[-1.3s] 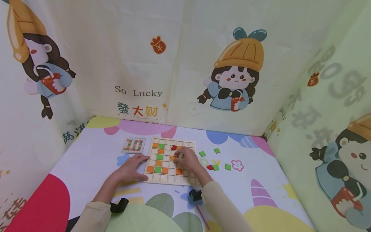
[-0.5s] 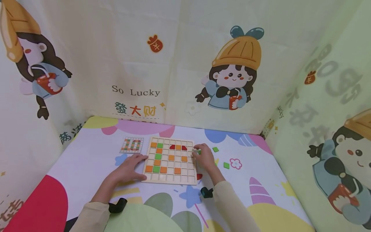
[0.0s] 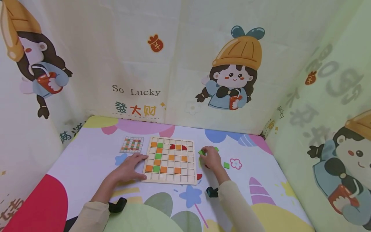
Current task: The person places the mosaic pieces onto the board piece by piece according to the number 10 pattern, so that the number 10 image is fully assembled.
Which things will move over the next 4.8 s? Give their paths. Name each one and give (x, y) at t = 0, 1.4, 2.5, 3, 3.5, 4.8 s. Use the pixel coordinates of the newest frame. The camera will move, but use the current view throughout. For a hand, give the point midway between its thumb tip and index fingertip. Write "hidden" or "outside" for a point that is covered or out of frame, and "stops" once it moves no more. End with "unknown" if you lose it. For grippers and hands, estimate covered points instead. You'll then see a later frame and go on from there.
green square tile: (201, 153) (184, 153) stops
green square tile: hidden hidden hidden hidden (214, 165) (206, 163)
right hand: (200, 154) (184, 155) (192, 155) (207, 161) (212, 167) (206, 167)

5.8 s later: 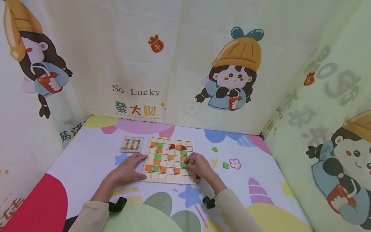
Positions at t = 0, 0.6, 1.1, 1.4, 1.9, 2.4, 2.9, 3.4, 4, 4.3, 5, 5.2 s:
green square tile: (225, 166) (225, 166) (225, 166) (226, 165) (226, 164) (225, 165) (219, 164) (206, 161) (189, 161) (181, 162) (171, 163) (171, 163)
right hand: (183, 167) (184, 165) (201, 163) (211, 163) (223, 165) (225, 168) (219, 166) (205, 164) (188, 163) (179, 165) (168, 165) (168, 165)

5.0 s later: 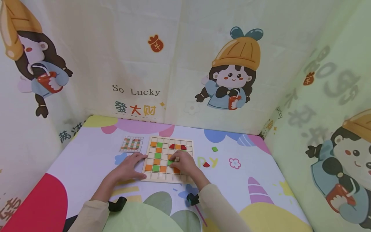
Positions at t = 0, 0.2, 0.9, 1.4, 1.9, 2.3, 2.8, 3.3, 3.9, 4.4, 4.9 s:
green square tile: (214, 149) (214, 149) (214, 149) (214, 149) (215, 149) (215, 149) (214, 150) (211, 151) (197, 153) (185, 156) (184, 151)
right hand: (168, 164) (168, 164) (184, 157) (198, 153) (210, 150) (215, 150) (215, 151) (211, 152) (196, 154) (185, 158) (183, 151)

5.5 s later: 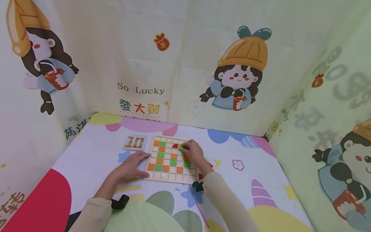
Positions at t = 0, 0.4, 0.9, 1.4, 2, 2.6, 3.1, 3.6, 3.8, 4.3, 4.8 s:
green square tile: (181, 148) (174, 150) stops
red quarter-circle tile: hidden hidden hidden hidden hidden hidden (209, 165) (209, 165) (207, 166) (198, 168) (190, 171)
right hand: (180, 149) (174, 151) (173, 152) (178, 150) (189, 156) (204, 163) (207, 167) (207, 168) (206, 169) (195, 171) (189, 173)

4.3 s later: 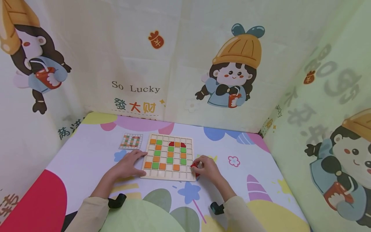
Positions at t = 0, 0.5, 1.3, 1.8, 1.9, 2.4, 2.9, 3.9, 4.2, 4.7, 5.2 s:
red quarter-circle tile: (194, 165) (187, 168) (183, 168) (183, 168) (182, 168) (182, 168) (182, 168) (182, 168) hidden hidden hidden
red quarter-circle tile: (197, 175) (197, 175) (197, 175) (197, 175) (197, 175) (197, 175) (198, 172) (192, 169) (184, 168) (178, 166) (177, 167)
right hand: (192, 168) (185, 171) (182, 170) (184, 168) (186, 168) (195, 172) (195, 176) (190, 172) (183, 171) (176, 169) (176, 170)

